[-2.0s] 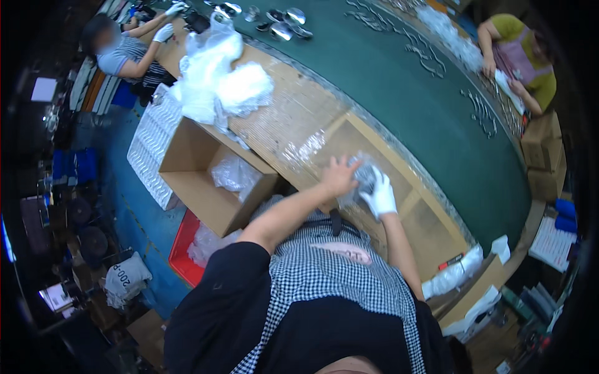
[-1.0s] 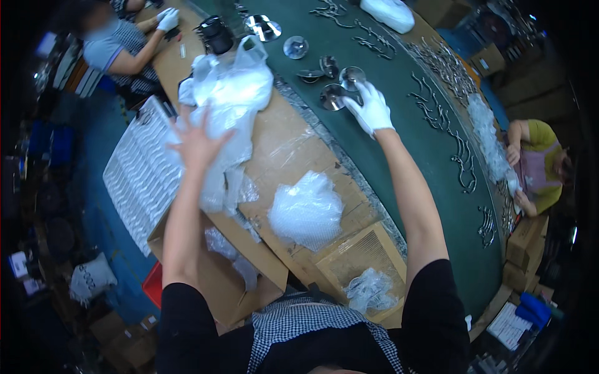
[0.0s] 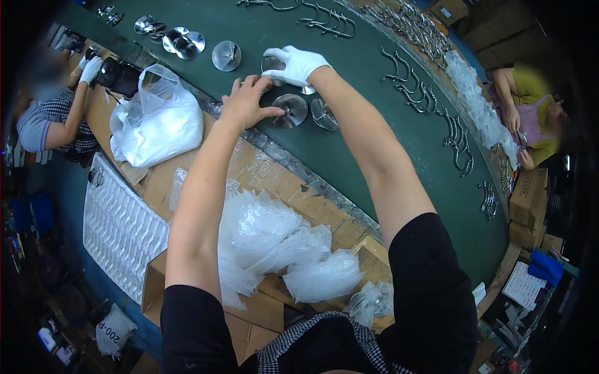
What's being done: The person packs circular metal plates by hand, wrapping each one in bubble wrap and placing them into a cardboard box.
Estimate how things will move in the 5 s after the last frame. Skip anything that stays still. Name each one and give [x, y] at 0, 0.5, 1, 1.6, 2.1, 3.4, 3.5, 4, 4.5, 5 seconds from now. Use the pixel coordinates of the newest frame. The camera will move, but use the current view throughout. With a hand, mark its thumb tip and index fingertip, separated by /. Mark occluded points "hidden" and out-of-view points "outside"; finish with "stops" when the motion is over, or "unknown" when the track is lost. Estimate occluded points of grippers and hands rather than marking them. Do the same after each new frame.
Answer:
round metal plate: [307, 88] [352, 128] [401, 251] [407, 258] [437, 295] outside outside outside outside outside
round metal plate: [325, 114] [342, 151] [372, 249] [377, 256] stops
round metal plate: [274, 69] [311, 112] [364, 221] [389, 223] stops
round metal plate: [263, 92] [290, 127] [338, 214] [350, 232] stops
round metal plate: [289, 110] [306, 147] [345, 245] [348, 256] stops
stack of bubble wrap pouches: [323, 275] [323, 275] [323, 275] [305, 267] [312, 278] stops
bubble wrap pouch: hidden hidden hidden hidden [333, 295] outside outside outside outside outside
left hand: [279, 112]/[268, 83] [304, 139]/[301, 134] [344, 238]/[341, 231] [321, 279]/[320, 264] [306, 265]/[299, 262] [374, 333]/[376, 323] [381, 339]/[384, 329] [384, 335]/[387, 329] [393, 350]/[395, 351] [385, 334]/[386, 332]
right hand: [267, 75]/[270, 54] [311, 109]/[313, 97] [366, 213]/[369, 202] [394, 245]/[398, 238] [423, 273]/[422, 273] [390, 344]/[388, 334] [393, 349]/[392, 340] [411, 342]/[407, 332] [409, 347]/[407, 345] [401, 338]/[404, 338]

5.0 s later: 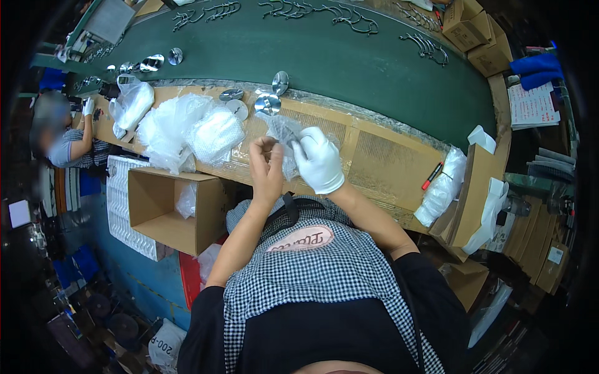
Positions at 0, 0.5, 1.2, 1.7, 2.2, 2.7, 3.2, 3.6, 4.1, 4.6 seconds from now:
round metal plate: [288, 138] [289, 137] [314, 152] [305, 147] stops
round metal plate: [268, 105] [268, 105] [268, 105] [266, 104] [263, 116] [255, 129] [236, 126] [239, 126] [262, 133] [343, 157]
bubble wrap pouch: [284, 135] [279, 133] [313, 148] [305, 140] stops
bubble wrap pouch: hidden hidden hidden [222, 132] [218, 129] [228, 132] [223, 136] [221, 131] [246, 133] [341, 159]
left hand: [281, 149]/[275, 143] [279, 143]/[280, 133] [262, 163]/[267, 153] [231, 141]/[223, 140] [229, 136]/[228, 135] [227, 130]/[228, 128] [226, 131]/[228, 126] [219, 125]/[219, 121] [272, 140]/[274, 131] [257, 136]/[243, 129]
right hand: [297, 144]/[301, 143] [290, 144]/[297, 142] [314, 170]/[331, 137] [271, 112]/[281, 101] [269, 113]/[263, 108] [256, 131]/[261, 126] [238, 128]/[237, 122] [237, 128]/[246, 127] [267, 134]/[267, 117] [343, 155]/[337, 152]

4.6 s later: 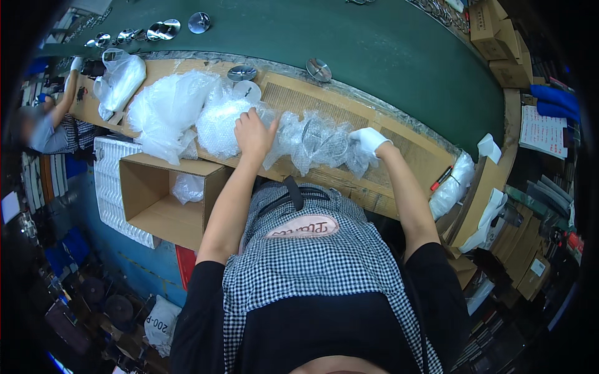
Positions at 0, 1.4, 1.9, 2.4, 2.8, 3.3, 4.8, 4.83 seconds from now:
round metal plate: [318, 71] [324, 92] [295, 122] [340, 158] [356, 153] hidden hidden hidden
round metal plate: [241, 73] [241, 73] [241, 73] [241, 73] [241, 73] [244, 77] [308, 138] [308, 135]
bubble wrap pouch: [360, 154] [372, 149] stops
bubble wrap pouch: [254, 126] [269, 120] [291, 106] [344, 161] [357, 154] hidden hidden hidden
bubble wrap pouch: hidden hidden hidden hidden [251, 119] [245, 129] [304, 136] [304, 135]
left hand: [269, 122]/[253, 113] [256, 109]/[248, 111] [301, 123]/[300, 122] [315, 174]/[318, 171] [267, 125]/[254, 122] [242, 131]/[242, 130] [310, 149]/[311, 147] [311, 149]/[313, 147]
right hand: [359, 148]/[352, 143] [331, 93]/[332, 91] [306, 125]/[310, 125] [338, 162]/[338, 149] [351, 149]/[362, 138] [246, 77]/[261, 77] [303, 134]/[306, 129] [308, 131]/[311, 127]

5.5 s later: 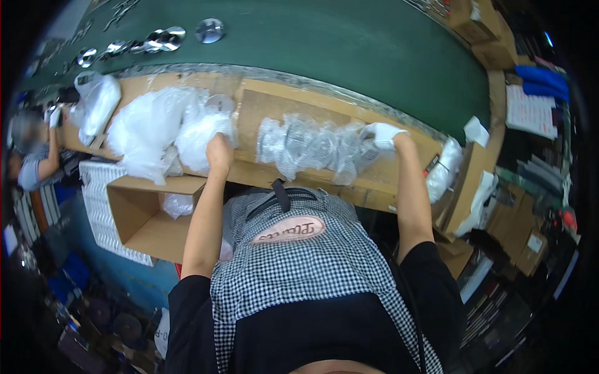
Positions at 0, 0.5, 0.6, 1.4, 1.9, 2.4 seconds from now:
round metal plate: [353, 153] [353, 153] [353, 153] [353, 153] [353, 153] [333, 146]
round metal plate: [347, 151] [347, 151] [347, 151] [347, 151] [347, 151] [330, 156]
round metal plate: [369, 143] [375, 143] [375, 143] [375, 143] [375, 143] [354, 141]
round metal plate: [219, 106] [222, 99] [228, 93] [302, 152] [358, 151] [345, 149]
bunch of bubble-wrapped plates: [286, 145] [286, 145] [286, 145] [286, 145] [286, 145] [301, 140]
bubble wrap pouch: [383, 169] [383, 169] [383, 169] [383, 169] [383, 169] [361, 143]
bubble wrap pouch: [346, 157] [346, 157] [346, 157] [346, 157] [346, 157] [328, 159]
bubble wrap pouch: [216, 132] [215, 131] [217, 130] [299, 154] [351, 148] [339, 148]
left hand: [227, 140]/[217, 139] [213, 135]/[210, 134] [213, 133]/[213, 131] [329, 185]/[338, 178] [270, 171]/[271, 154] [289, 155]/[275, 119]
right hand: [369, 142]/[360, 137] [227, 100]/[232, 95] [238, 95]/[236, 93] [304, 142]/[288, 138] [349, 165]/[356, 129] [334, 168]/[338, 131]

